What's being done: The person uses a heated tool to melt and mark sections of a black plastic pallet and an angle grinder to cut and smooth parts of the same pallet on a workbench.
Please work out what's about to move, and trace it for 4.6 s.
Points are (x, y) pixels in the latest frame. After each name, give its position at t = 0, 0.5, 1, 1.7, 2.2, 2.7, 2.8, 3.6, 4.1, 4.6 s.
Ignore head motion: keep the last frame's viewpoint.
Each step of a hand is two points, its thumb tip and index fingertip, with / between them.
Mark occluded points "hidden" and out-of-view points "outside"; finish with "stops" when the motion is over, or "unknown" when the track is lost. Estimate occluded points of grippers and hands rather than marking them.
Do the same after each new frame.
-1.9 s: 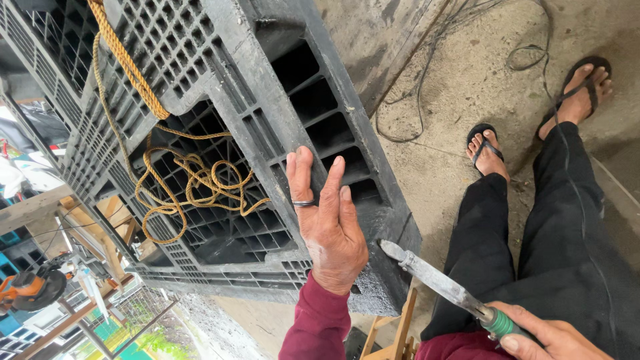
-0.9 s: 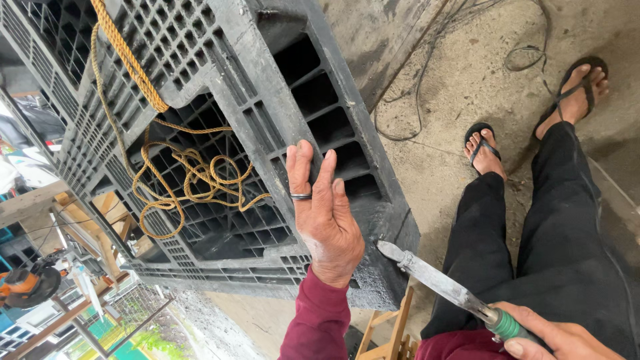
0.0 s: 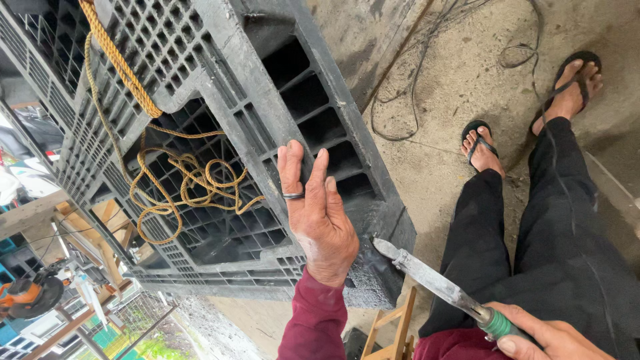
soldering iron with green and black handle: (489, 319) (487, 315) (497, 307) (497, 295) (495, 300) (509, 322) (507, 322) (498, 322) (498, 314) (505, 294)
right hand: (502, 335)/(485, 308) (497, 327)/(483, 307) (508, 317)/(491, 298) (515, 312)/(500, 296) (505, 314)/(490, 300) (522, 339)/(503, 310) (521, 341)/(503, 309) (509, 339)/(491, 311) (512, 328)/(498, 310) (517, 309)/(501, 290)

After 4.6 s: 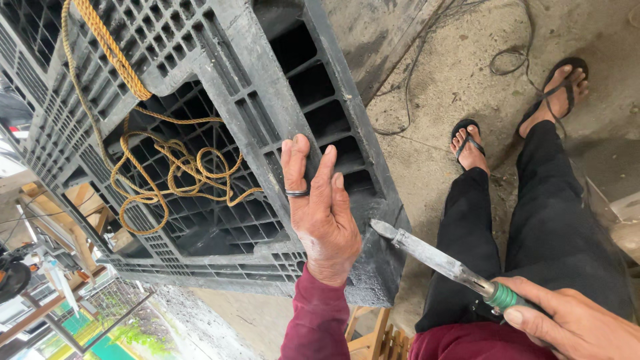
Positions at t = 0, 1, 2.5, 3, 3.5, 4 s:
soldering iron with green and black handle: (497, 294) (493, 321) (490, 308) (492, 299) (513, 285) (522, 275)
right hand: (509, 310)/(492, 290) (504, 337)/(486, 310) (500, 320)/(485, 303) (503, 309)/(486, 300) (534, 295)/(509, 282) (538, 287)/(520, 279)

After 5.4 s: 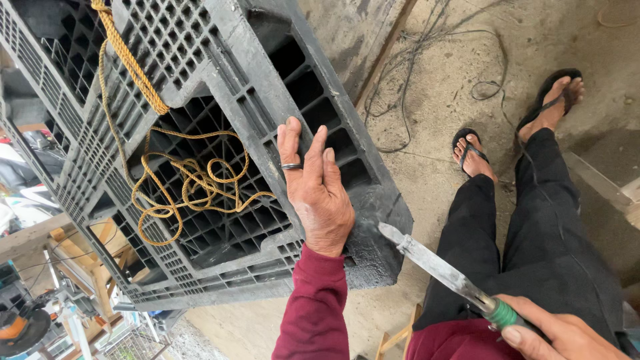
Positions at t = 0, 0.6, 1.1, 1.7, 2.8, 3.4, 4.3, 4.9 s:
soldering iron with green and black handle: (496, 311) (488, 296) (494, 286) (497, 303) (507, 314) (506, 301) (503, 306) (512, 278)
right hand: (510, 328)/(498, 306) (501, 308)/(488, 302) (509, 300)/(492, 286) (510, 313)/(497, 309) (518, 322)/(503, 307) (520, 320)/(510, 297) (517, 316)/(500, 303) (527, 288)/(504, 282)

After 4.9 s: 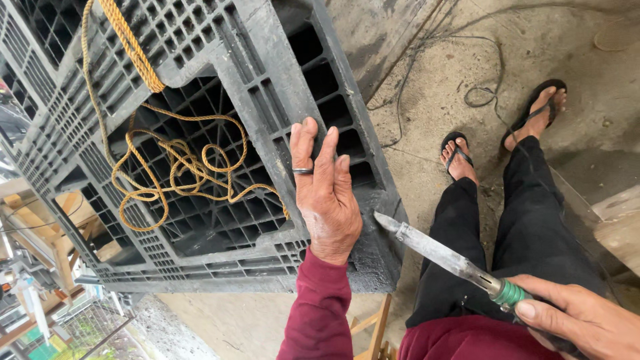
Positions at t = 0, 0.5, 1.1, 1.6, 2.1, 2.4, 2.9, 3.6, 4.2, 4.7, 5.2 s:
soldering iron with green and black handle: (503, 292) (516, 301) (525, 299) (546, 262) (540, 231) (543, 232) (550, 235) (521, 302) (518, 319) (527, 315) (501, 268)
left hand: (343, 157)/(334, 131) (343, 154)/(332, 129) (343, 153)/(333, 129) (343, 152)/(333, 127) (344, 151)/(332, 125) (343, 151)/(332, 125) (342, 152)/(331, 127) (342, 153)/(335, 128) (371, 342)/(348, 316) outside/(343, 350) (418, 337)/(422, 340)
right hand: (517, 304)/(494, 294) (530, 313)/(509, 298) (542, 313)/(522, 294) (567, 272)/(547, 261) (548, 227)/(540, 227) (542, 231)/(521, 233) (556, 234)/(537, 234) (537, 321)/(520, 305) outside/(515, 345) outside (507, 345)/(497, 321)

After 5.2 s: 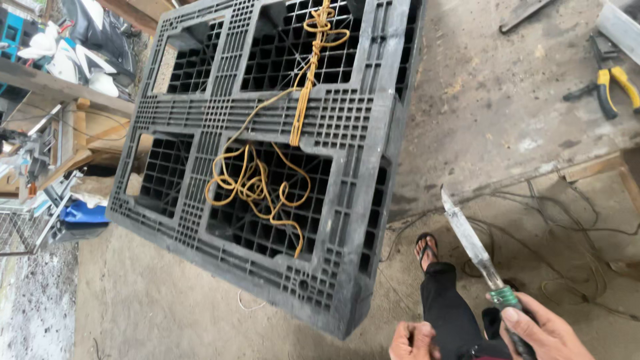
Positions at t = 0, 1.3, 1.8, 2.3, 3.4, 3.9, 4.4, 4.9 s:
soldering iron with green and black handle: (502, 295) (554, 77) hidden hidden (570, 45) stops
left hand: (424, 321)/(425, 334) (403, 107)/(383, 89) (527, 123)/(519, 115) (492, 131)/(496, 137) (376, 173)/(357, 136) (553, 199)/(554, 168) outside outside
right hand: (508, 305)/(500, 301) (551, 42)/(563, 33) unknown

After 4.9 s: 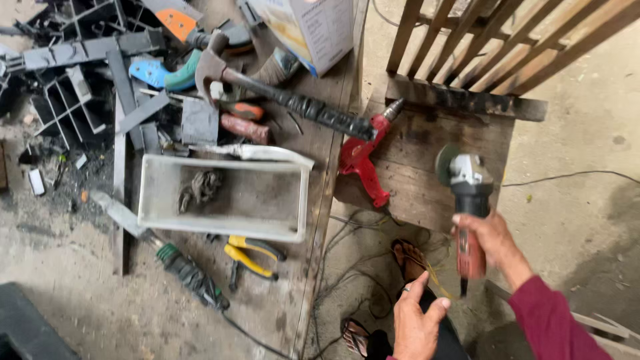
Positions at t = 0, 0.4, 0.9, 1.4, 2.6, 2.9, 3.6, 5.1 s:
red and black angle grinder: (470, 208) outside outside outside outside outside outside outside
left hand: (440, 303)/(424, 278) outside outside outside outside outside outside outside
right hand: (458, 220)/(464, 216) outside outside outside outside outside outside outside

